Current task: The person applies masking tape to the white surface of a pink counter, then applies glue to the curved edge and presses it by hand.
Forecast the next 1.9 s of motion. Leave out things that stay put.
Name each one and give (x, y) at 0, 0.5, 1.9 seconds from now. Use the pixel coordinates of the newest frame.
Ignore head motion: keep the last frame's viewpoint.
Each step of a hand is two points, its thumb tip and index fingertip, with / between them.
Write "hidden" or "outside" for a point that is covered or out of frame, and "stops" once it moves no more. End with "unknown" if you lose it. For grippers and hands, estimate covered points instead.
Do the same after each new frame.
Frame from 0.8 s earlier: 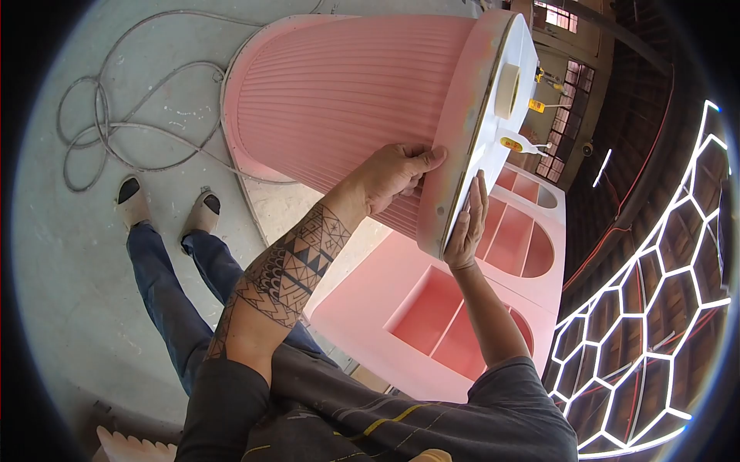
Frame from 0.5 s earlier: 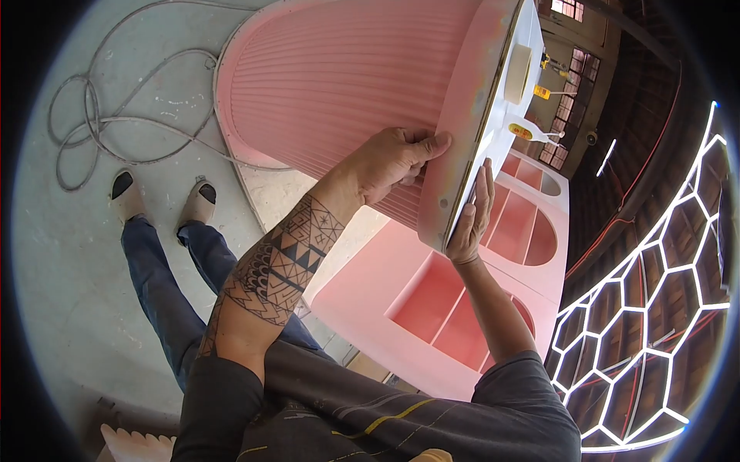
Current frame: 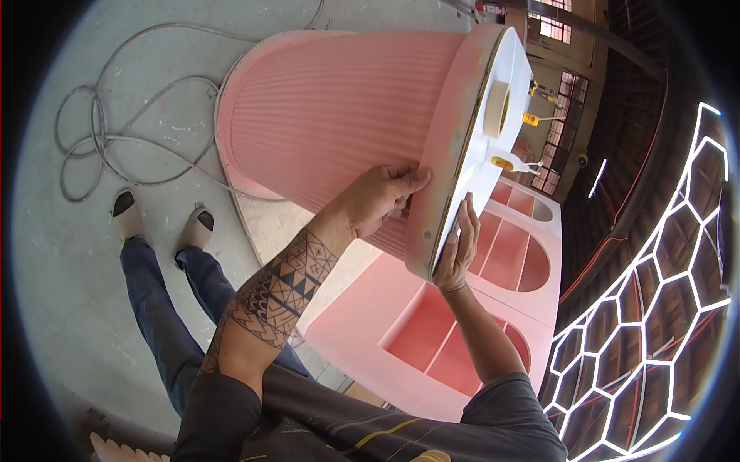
white rounded countertop panel: (491, 136) (501, 114) (522, 186)
left hand: (429, 164)/(437, 181) (430, 172)/(439, 186) (429, 171)/(427, 129)
right hand: (456, 234)/(463, 201) (466, 202)/(468, 177) (428, 267)/(422, 262)

